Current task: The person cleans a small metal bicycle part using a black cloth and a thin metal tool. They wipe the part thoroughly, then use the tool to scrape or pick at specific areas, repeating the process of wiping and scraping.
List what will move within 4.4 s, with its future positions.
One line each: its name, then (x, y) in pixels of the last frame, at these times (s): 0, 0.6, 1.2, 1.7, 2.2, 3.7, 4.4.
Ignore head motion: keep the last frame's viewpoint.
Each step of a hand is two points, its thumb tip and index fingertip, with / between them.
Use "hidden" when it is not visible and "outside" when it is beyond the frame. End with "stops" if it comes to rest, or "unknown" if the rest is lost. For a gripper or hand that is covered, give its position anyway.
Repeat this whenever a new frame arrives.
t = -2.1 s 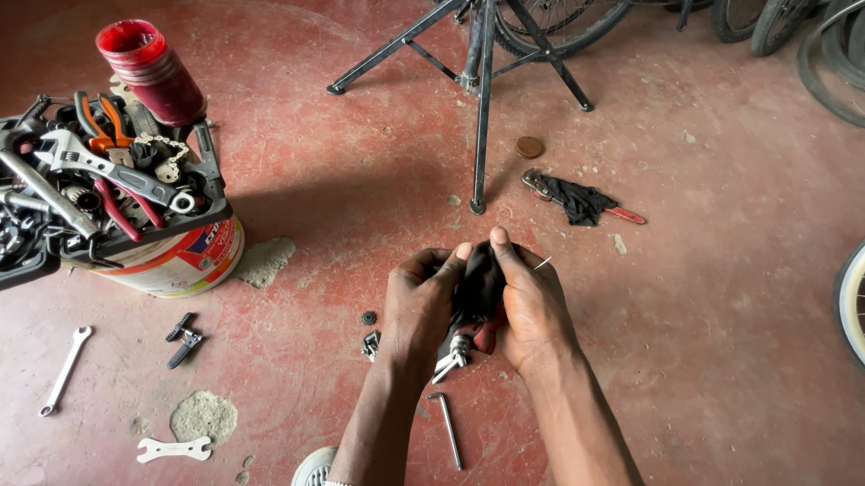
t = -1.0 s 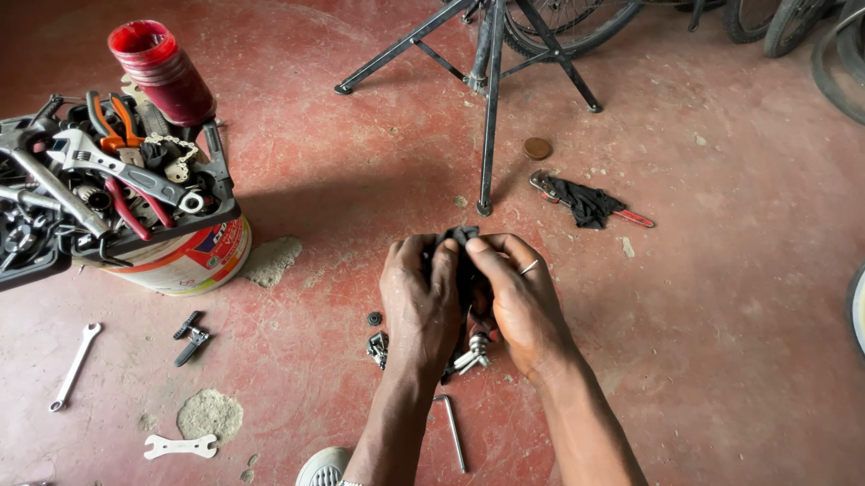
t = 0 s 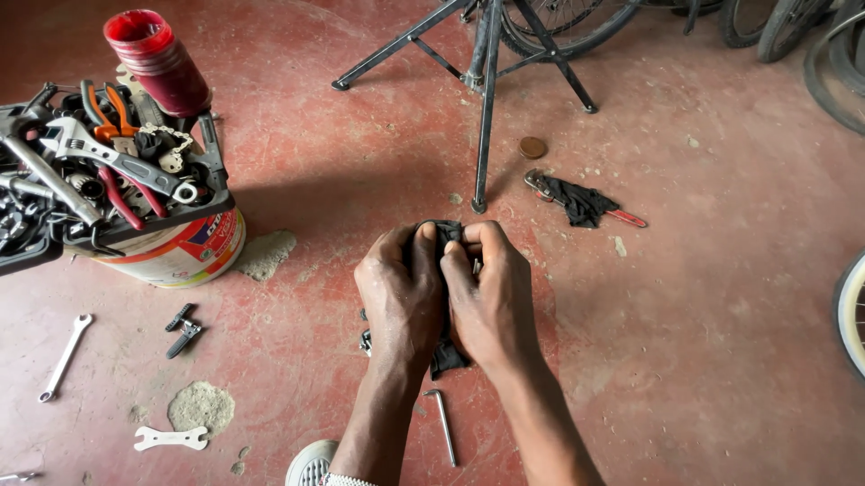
black cloth rag: (445, 277) (450, 299) (444, 293) (456, 270) (446, 268) (458, 271) (460, 281)
red-handled thin metal pick tool with keychain: (478, 270) (492, 286) (475, 292) (479, 299) (479, 287) (489, 318) (487, 312)
left hand: (431, 234)/(434, 236) (441, 232)/(442, 225) (452, 229)/(448, 249) (456, 223)/(455, 238) (449, 211)/(451, 227) (454, 230)/(463, 239) (460, 235)/(446, 263)
right hand: (452, 250)/(452, 248) (453, 251)/(460, 250) (456, 246)/(461, 262) (461, 226)/(458, 252) (447, 229)/(454, 236) (466, 233)/(460, 255) (468, 228)/(464, 250)

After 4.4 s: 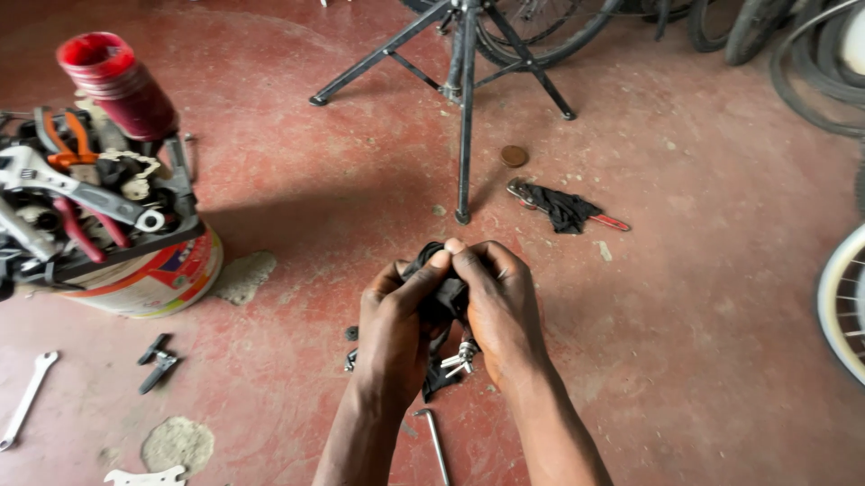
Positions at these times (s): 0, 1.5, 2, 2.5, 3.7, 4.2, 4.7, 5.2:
black cloth rag: (442, 300) (445, 298) (432, 292) (441, 292) (442, 280) (450, 277) (428, 308) (429, 314)
small toothed derailleur pulley wheel: hidden hidden hidden hidden (457, 247) (445, 248) (403, 245) (413, 238)
red-handled thin metal pick tool with keychain: (470, 331) (482, 327) (470, 331) (474, 327) (478, 313) (477, 313) (475, 342) (489, 325)
left hand: (439, 254)/(427, 283) (459, 271)/(455, 285) (422, 263)/(436, 291) (432, 260)/(444, 275) (424, 246)/(414, 250) (442, 251)/(438, 247) (391, 245)/(395, 248) (405, 243)/(412, 244)
right hand: (447, 245)/(445, 268) (458, 250)/(456, 266) (438, 265)/(435, 272) (442, 262)/(437, 258) (468, 237)/(460, 245) (467, 234)/(466, 238) (416, 283)/(414, 290) (471, 267)/(477, 271)

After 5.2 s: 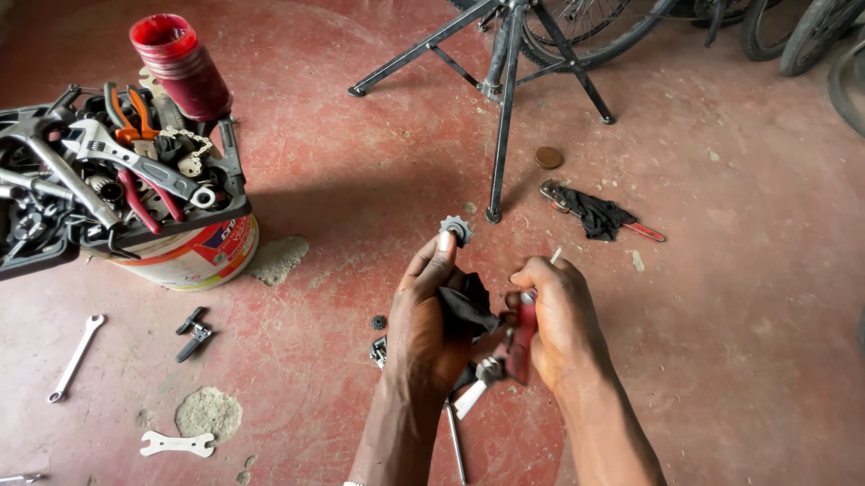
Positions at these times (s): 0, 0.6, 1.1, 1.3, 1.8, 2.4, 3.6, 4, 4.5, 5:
black cloth rag: (465, 308) (465, 305) (474, 312) (479, 305) (474, 300) (474, 303) (465, 294) (469, 374) (472, 375) (456, 283)
red-handled thin metal pick tool with keychain: (523, 324) (512, 278) (500, 273) (505, 264) (480, 242) (478, 243) (472, 249) stops
left hand: (447, 235)/(452, 236) (436, 240)/(444, 247) (450, 240)/(456, 242) (449, 237)/(457, 237) (458, 238)/(467, 236) (467, 241)/(475, 235) (447, 238)/(460, 239) (446, 236)/(457, 236) (449, 236)/(461, 236) (444, 233)/(456, 227)
right hand: (509, 264)/(513, 269) (511, 242)/(494, 256) (511, 243)/(499, 255) (510, 248)/(505, 256) (492, 251)/(483, 265) (492, 255)/(489, 263) (482, 259)/(475, 270) (480, 259)/(474, 270) (485, 255)/(485, 267) (478, 255)/(482, 270)

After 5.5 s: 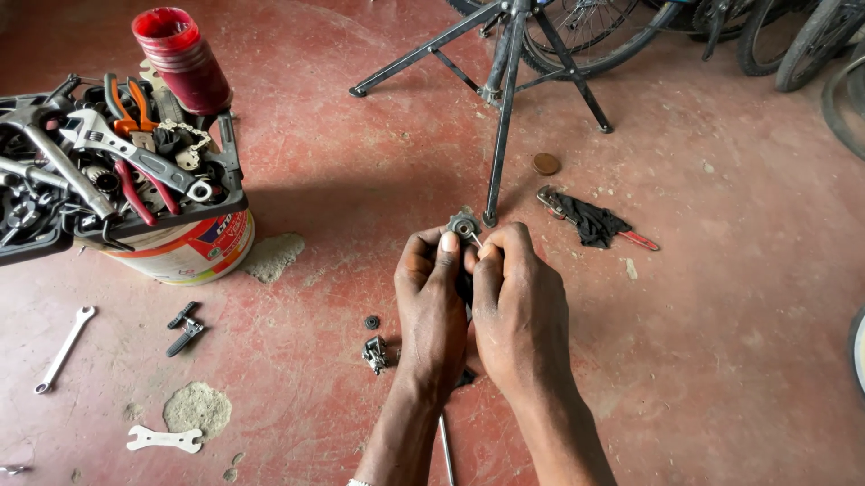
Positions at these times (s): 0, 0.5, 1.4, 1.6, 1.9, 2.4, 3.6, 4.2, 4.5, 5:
black cloth rag: (465, 290) (471, 297) (472, 371) stops
small toothed derailleur pulley wheel: (464, 227) (477, 232) (478, 232) (478, 231) (481, 238) (480, 234) (480, 238) (485, 238) stops
red-handled thin metal pick tool with keychain: (477, 243) (482, 243) (489, 239) (492, 239) (484, 244) (487, 241) (482, 251) (492, 240) stops
left hand: (452, 236)/(467, 234) (462, 245)/(475, 248) (465, 238)/(478, 240) (465, 239)/(477, 241) (473, 242)/(481, 245) (467, 242)/(478, 244) (469, 241)/(479, 246) (475, 244)/(486, 246) stops
right hand: (488, 253)/(483, 264) (488, 256)/(493, 264) (498, 251)/(494, 260) (499, 250)/(495, 259) (490, 260)/(490, 267) (493, 254)/(489, 262) (482, 260)/(487, 276) (497, 245)/(494, 266) (498, 249)/(499, 269) (498, 250)/(503, 270)

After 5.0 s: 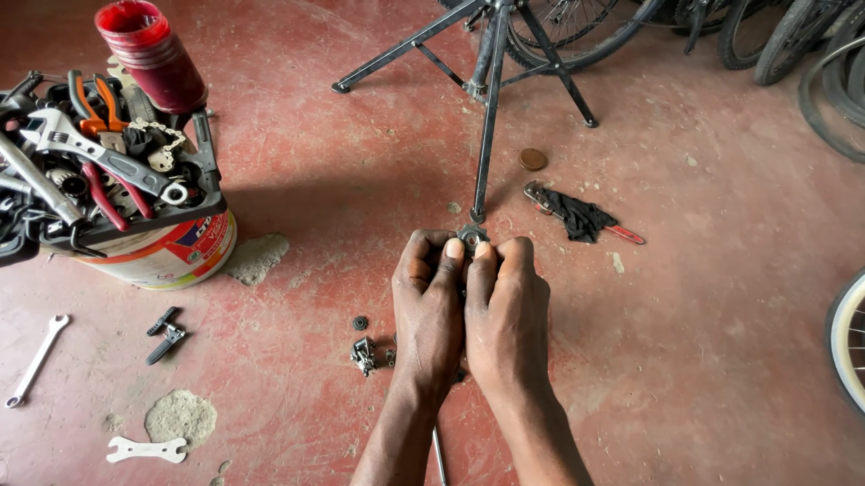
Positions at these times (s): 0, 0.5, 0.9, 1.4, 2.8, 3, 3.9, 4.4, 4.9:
black cloth rag: (461, 374) (445, 297) (450, 302) (473, 306) (467, 299) (471, 304) (466, 331) (467, 312) (479, 311)
small toothed derailleur pulley wheel: (472, 238) (423, 226) (430, 229) (428, 233) (470, 253) (462, 243) (477, 254) stops
red-handled thin metal pick tool with keychain: (478, 240) (500, 283) (508, 288) (534, 279) (491, 317) (517, 286) (519, 282) (502, 285) (525, 277)
left hand: (456, 247)/(467, 249) (407, 233)/(421, 232) (414, 237)/(426, 238) (410, 235)/(423, 236) (464, 258)/(471, 249) (448, 248)/(451, 239) (469, 264)/(468, 244) (477, 268)/(482, 251) (472, 264)/(470, 250)
right hand: (480, 251)/(486, 271) (438, 278)/(448, 266) (445, 280)/(447, 269) (473, 267)/(478, 261) (476, 266)/(473, 268) (480, 254)/(479, 253) (480, 261)/(501, 242) (483, 260)/(485, 259) (490, 259)/(495, 249)

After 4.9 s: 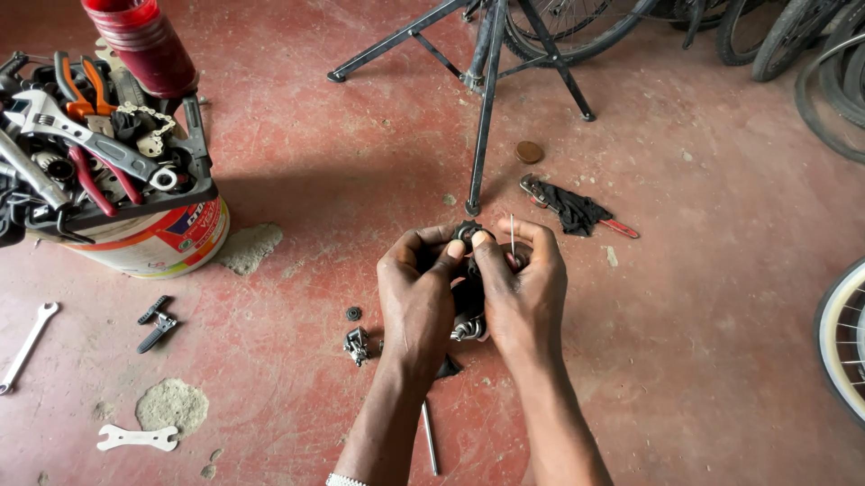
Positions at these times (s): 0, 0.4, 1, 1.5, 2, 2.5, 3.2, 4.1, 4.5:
black cloth rag: (468, 294) (456, 312) (463, 298) (465, 306) (459, 301) (461, 300) (472, 290) (458, 310) (456, 312)
right hand: (479, 242)/(484, 232) (476, 251)/(480, 245) (486, 242)/(487, 245) (493, 244)/(493, 242) (484, 239)/(484, 231) (472, 239)/(486, 224) (498, 240)/(487, 237) (470, 245)/(470, 239) (471, 233)/(475, 239)

